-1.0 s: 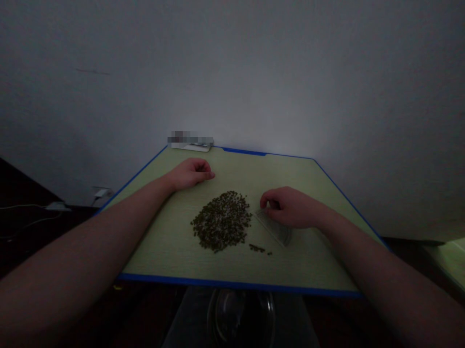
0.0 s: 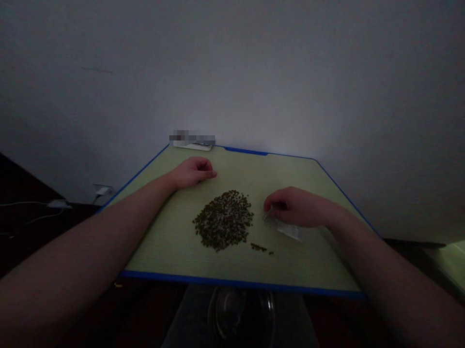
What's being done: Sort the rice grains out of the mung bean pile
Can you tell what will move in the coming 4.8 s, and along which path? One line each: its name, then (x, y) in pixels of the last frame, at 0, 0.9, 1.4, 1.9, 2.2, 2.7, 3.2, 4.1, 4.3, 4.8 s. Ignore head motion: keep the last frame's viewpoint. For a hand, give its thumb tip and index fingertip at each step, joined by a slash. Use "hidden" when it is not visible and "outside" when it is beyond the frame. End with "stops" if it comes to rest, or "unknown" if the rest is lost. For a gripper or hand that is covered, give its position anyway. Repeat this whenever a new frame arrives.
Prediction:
clear plastic protractor: (283, 225) (281, 245) (283, 252) (283, 256) (287, 247) (303, 216) (288, 235) (271, 275) (273, 277) (268, 233)
small batch of mung beans: (261, 248) (259, 264) (260, 265) (258, 265) (259, 265) (259, 265) (259, 265) (260, 276) hidden hidden
right hand: (276, 213)/(267, 214) (270, 236)/(258, 238) (275, 244)/(266, 248) (273, 245)/(264, 248) (279, 232)/(270, 233) (300, 202)/(293, 203) (276, 221)/(270, 223) (261, 262)/(249, 268) (260, 264)/(249, 269) (261, 228)/(251, 229)

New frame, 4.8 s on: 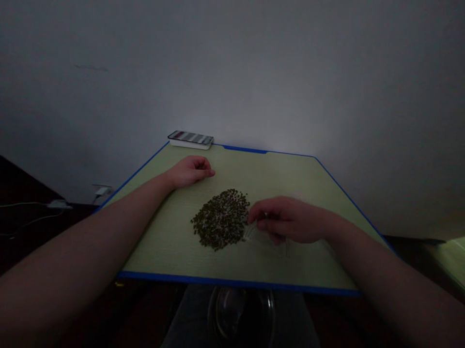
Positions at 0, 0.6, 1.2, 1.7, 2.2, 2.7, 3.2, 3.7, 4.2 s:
clear plastic protractor: (267, 233) (277, 229) (283, 228) (269, 199) (257, 190) (261, 204) (277, 207) (284, 219) (282, 222)
right hand: (259, 227)/(250, 228) (264, 219)/(253, 217) (271, 219)/(257, 215) (272, 198)/(262, 191) (262, 187)/(254, 179) (262, 202)/(251, 196) (277, 202)/(266, 196) (283, 211)/(271, 208) (280, 214)/(267, 213)

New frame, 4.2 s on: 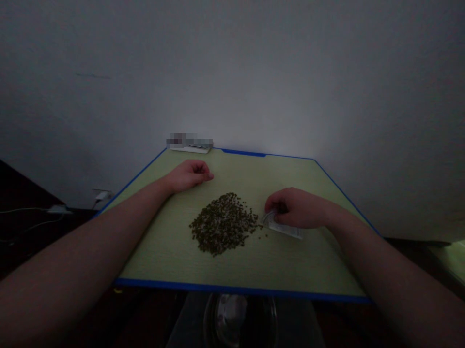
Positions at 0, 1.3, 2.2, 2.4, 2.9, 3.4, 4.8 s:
clear plastic protractor: (282, 225) (276, 229) (277, 230) (278, 231) (273, 229) (267, 231) (268, 237)
small batch of mung beans: hidden (257, 233) (256, 234) (256, 234) (256, 235) (254, 239) (255, 247)
right hand: (280, 218)/(267, 216) (275, 222)/(261, 221) (276, 221)/(263, 221) (278, 223)/(264, 221) (273, 223)/(259, 221) (268, 227)/(253, 225) (270, 229)/(252, 228)

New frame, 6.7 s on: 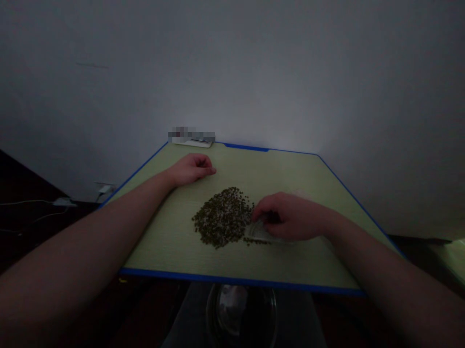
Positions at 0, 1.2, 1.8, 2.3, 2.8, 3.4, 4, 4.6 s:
clear plastic protractor: (267, 232) (269, 234) (267, 235) (265, 237) (261, 237) (253, 237) (263, 241) (258, 247)
small batch of mung beans: (257, 242) (258, 244) (258, 246) (258, 247) (257, 248) (253, 248) (251, 256) (249, 258)
right hand: (272, 226)/(252, 226) (272, 230)/(254, 229) (270, 227)/(252, 227) (267, 232)/(249, 230) (261, 231)/(245, 231) (254, 231)/(238, 233) (266, 232)/(247, 233) (259, 235)/(246, 237)

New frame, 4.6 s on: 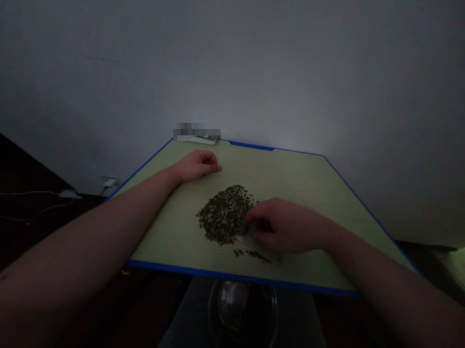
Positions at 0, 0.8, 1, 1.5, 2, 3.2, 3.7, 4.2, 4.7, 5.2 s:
clear plastic protractor: (262, 245) (258, 248) (259, 248) (256, 246) (251, 245) (238, 243) (241, 250) (218, 276) (231, 263) (250, 266)
small batch of mung beans: (253, 255) (252, 257) (252, 258) (252, 258) (252, 258) (246, 257) (239, 262) hidden hidden hidden
right hand: (263, 233)/(250, 235) (265, 239)/(253, 242) (266, 240)/(251, 242) (263, 237)/(245, 236) (253, 238)/(237, 238) (237, 234)/(218, 233) (243, 240)/(221, 244) (236, 263)/(222, 285) (247, 291)/(238, 314) (273, 276)/(261, 304)

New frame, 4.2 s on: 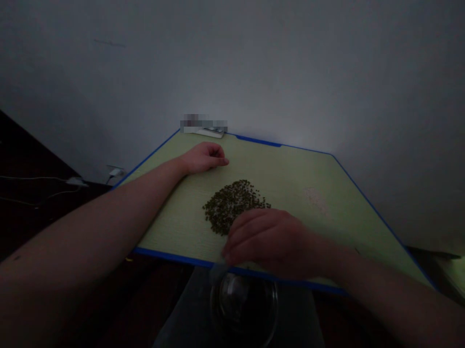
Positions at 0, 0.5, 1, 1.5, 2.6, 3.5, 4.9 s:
clear plastic protractor: (225, 268) (237, 256) (258, 260) (272, 234) (272, 263) (279, 245) (303, 230)
right hand: (244, 256)/(230, 277) (253, 284)/(244, 306) (281, 271)/(269, 298) (277, 226)/(261, 224) (273, 255)/(260, 248) (282, 240)/(266, 235) (289, 216)/(299, 220)

